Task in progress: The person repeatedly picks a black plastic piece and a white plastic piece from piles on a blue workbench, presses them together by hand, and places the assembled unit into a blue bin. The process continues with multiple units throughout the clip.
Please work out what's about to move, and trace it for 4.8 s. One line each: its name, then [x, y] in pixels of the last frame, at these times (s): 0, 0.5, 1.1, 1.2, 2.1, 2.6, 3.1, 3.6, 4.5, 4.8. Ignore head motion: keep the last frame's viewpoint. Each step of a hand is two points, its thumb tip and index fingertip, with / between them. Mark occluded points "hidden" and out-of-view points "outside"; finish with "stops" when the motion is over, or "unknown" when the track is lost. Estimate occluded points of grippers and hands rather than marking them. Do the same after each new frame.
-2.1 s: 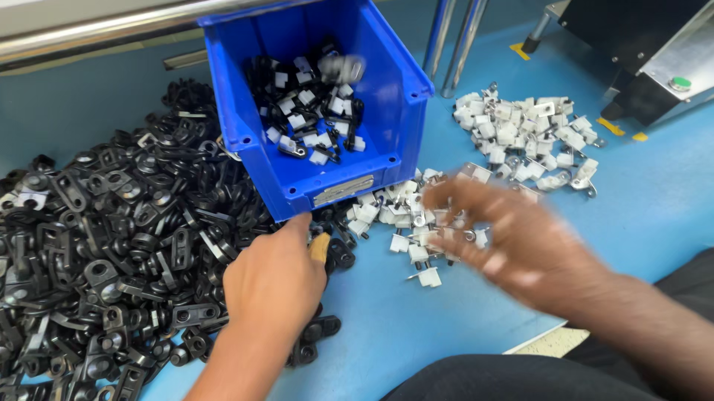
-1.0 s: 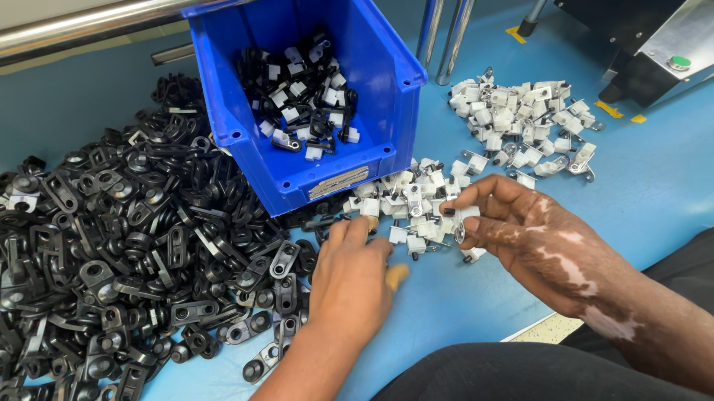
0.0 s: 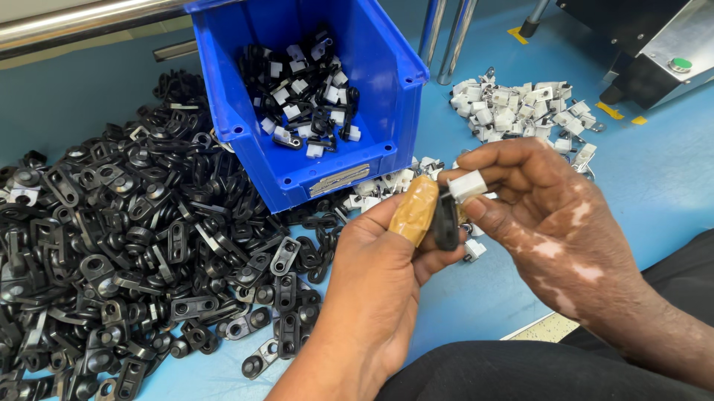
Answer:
white plastic piece with metal tab: [466, 185] [460, 188] [485, 143] [490, 134] [515, 141] [545, 143] [512, 159] [496, 182] [419, 142] hidden
black oblong plastic piece: [445, 221] [432, 199] [456, 159] [457, 143] [473, 165] [473, 147] [473, 131] [503, 132] [424, 136] hidden
left hand: [422, 197]/[450, 199] [418, 199]/[442, 187] [470, 175]/[466, 135] [466, 166]/[462, 118] [429, 176]/[434, 138] [461, 158]/[448, 109] [450, 146]/[432, 118] [471, 165]/[453, 122] [372, 275]/[351, 269] [332, 250]/[315, 227]
right hand: [469, 210]/[465, 167] [476, 209]/[467, 175] [494, 153]/[476, 130] [495, 156]/[487, 118] [492, 165]/[527, 105] [486, 152]/[508, 128] [482, 172]/[495, 139] [469, 214]/[507, 144] [429, 166]/[437, 120] [426, 227]/[431, 210]

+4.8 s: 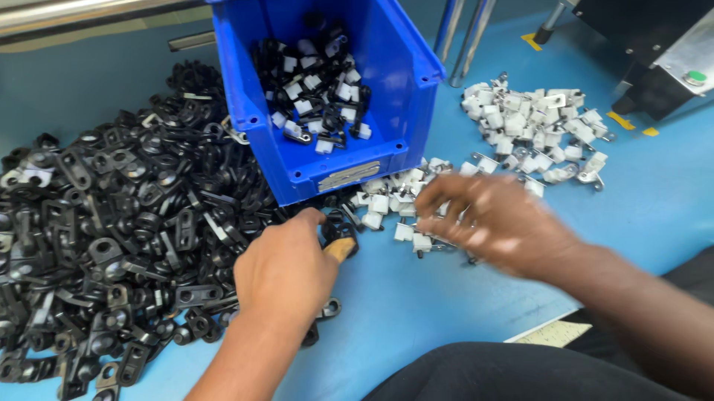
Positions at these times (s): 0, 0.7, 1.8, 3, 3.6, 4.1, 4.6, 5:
white plastic piece with metal tab: [422, 241] [458, 219] [478, 189] [491, 160] [501, 152] [555, 114] [553, 144] [537, 150]
black oblong plastic piece: [338, 231] [383, 261] [436, 191] [463, 200] [473, 194] [503, 145] [499, 146] [496, 147]
left hand: [337, 250]/[320, 227] [389, 232]/[379, 234] [419, 190]/[448, 193] [457, 152]/[460, 122] [470, 154]/[462, 124] [461, 165]/[466, 117] [470, 177]/[469, 145] [454, 177]/[461, 115]
right hand: [431, 230]/[435, 214] [474, 201]/[461, 205] [492, 207]/[482, 166] [495, 188]/[505, 143] [505, 175]/[513, 124] [544, 146]/[565, 85] [513, 164]/[515, 135] [507, 165]/[516, 132]

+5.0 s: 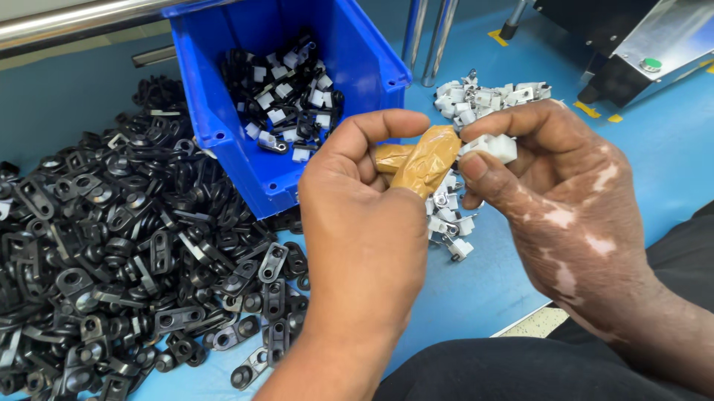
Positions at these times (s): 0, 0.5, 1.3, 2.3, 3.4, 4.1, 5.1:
white plastic piece with metal tab: [492, 149] [473, 176] [483, 178] [298, 53] hidden hidden hidden
black oblong plastic piece: [455, 148] [452, 149] [480, 155] [308, 38] hidden hidden hidden
white plastic piece with metal tab: hidden hidden hidden hidden [445, 178] [436, 181] [442, 135]
black oblong plastic piece: hidden hidden hidden [339, 251] [396, 213] [402, 187] [424, 168]
left hand: [417, 179]/[420, 117] [425, 155]/[421, 118] [432, 176]/[412, 123] [340, 250]/[322, 232] [365, 203]/[381, 191] [376, 187]/[407, 195] [402, 159]/[410, 125]
right hand: [468, 165]/[476, 131] [467, 199]/[494, 148] [464, 217]/[514, 109] [428, 131]/[454, 41] [450, 192]/[437, 167] [460, 194]/[444, 161] [453, 164]/[452, 109]

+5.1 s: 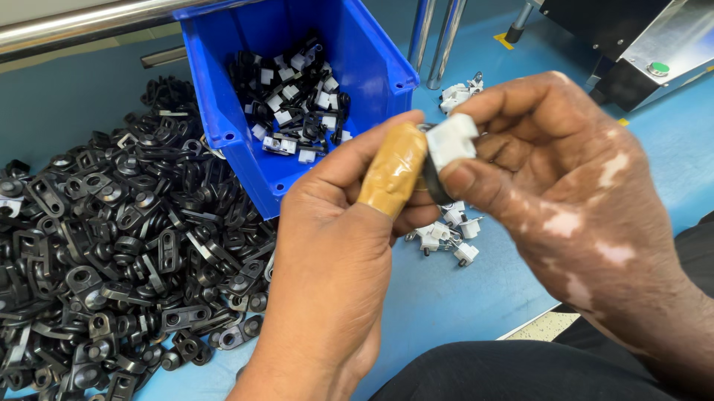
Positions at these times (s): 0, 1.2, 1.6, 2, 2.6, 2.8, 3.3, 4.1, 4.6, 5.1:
white plastic piece with metal tab: [452, 141] [465, 111] [451, 133] [469, 109] [505, 119] [500, 141] [549, 147] [482, 185] [445, 242] [321, 47]
black oblong plastic piece: [433, 173] [430, 112] [434, 175] [429, 116] [462, 153] [471, 163] [473, 159] [476, 154] [432, 236] [336, 52]
left hand: [411, 164]/[419, 130] [425, 174]/[421, 116] [403, 152]/[429, 153] [420, 170]/[411, 101] [444, 186]/[436, 138] [437, 194]/[428, 141] [456, 163]/[439, 120] [447, 162]/[444, 126] [364, 209]/[376, 194] [357, 254]/[349, 218]
right hand: [462, 170]/[462, 115] [467, 133]/[466, 88] [455, 162]/[454, 113] [481, 145]/[481, 85] [497, 148]/[520, 86] [498, 156]/[524, 108] [490, 159]/[500, 127] [469, 223]/[507, 150] [426, 269]/[433, 221] [428, 205]/[428, 175]

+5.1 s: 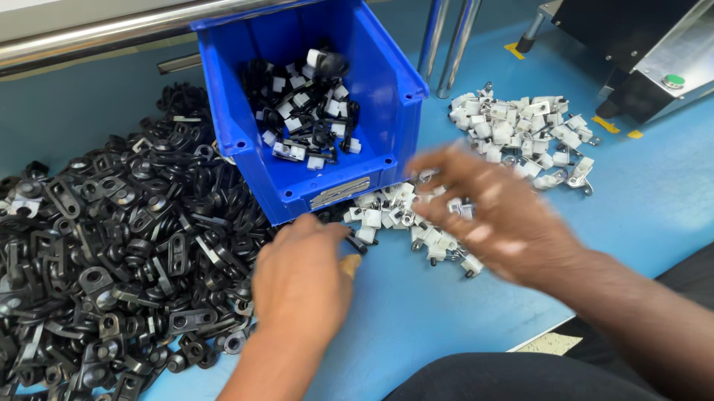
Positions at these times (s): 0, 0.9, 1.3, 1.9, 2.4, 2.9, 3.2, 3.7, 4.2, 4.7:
white plastic piece with metal tab: hidden [432, 209] [423, 208] [436, 208] [447, 167] [450, 178] [478, 149] [505, 141] [455, 197] [465, 215]
black oblong plastic piece: hidden hidden [411, 234] [401, 209] [419, 185] [429, 212] [459, 151] [460, 138] [425, 174] [452, 194]
left hand: [352, 263]/[344, 227] [345, 256]/[351, 243] [384, 233]/[395, 221] [380, 201]/[410, 207] [425, 208]/[414, 159] [429, 176]/[421, 154] [420, 186]/[422, 143] [418, 171]/[404, 136] [411, 178]/[395, 140] [410, 218]/[406, 167]
right hand: [423, 215]/[423, 185] [433, 216]/[430, 197] [435, 222]/[430, 195] [451, 225]/[440, 186] [452, 189]/[442, 155] [450, 208]/[467, 156] [465, 169]/[499, 111] [473, 166]/[473, 124] [448, 222]/[455, 172] [443, 272]/[482, 190]

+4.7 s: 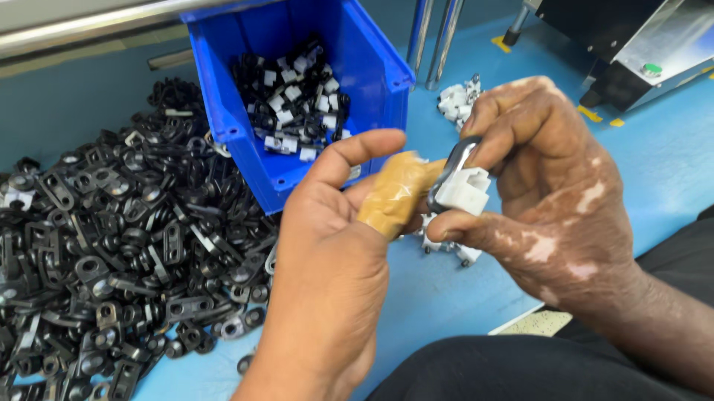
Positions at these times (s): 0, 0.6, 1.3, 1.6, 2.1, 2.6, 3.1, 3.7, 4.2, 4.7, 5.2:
white plastic piece with metal tab: [464, 190] [457, 203] [440, 224] [450, 213] [468, 197] [439, 229] [298, 79] hidden hidden hidden hidden
black oblong plastic piece: [452, 170] [453, 170] [440, 188] [435, 194] [445, 193] [421, 222] hidden hidden hidden hidden hidden
white plastic piece with metal tab: hidden hidden hidden hidden hidden hidden [396, 230] [408, 221] [438, 178] [430, 164] [437, 144]
black oblong plastic piece: hidden hidden hidden hidden hidden hidden [298, 258] [355, 247] [394, 187] [406, 184] [434, 186]
left hand: [410, 196]/[406, 148] [413, 205]/[400, 159] [404, 216]/[386, 180] [411, 218]/[400, 186] [406, 215]/[420, 163] [415, 263]/[415, 232] [289, 252]/[286, 234] [336, 254]/[350, 221] [378, 198]/[406, 193] [379, 174]/[408, 170] [394, 164]/[417, 164]
right hand: [442, 246]/[481, 167] [434, 249]/[470, 175] [425, 260]/[446, 197] [439, 253]/[459, 189] [463, 221]/[472, 177] [411, 281]/[422, 246] [412, 240]/[404, 215] [416, 223]/[396, 211] [443, 198]/[432, 166] [447, 180]/[426, 141] [449, 161]/[432, 127]

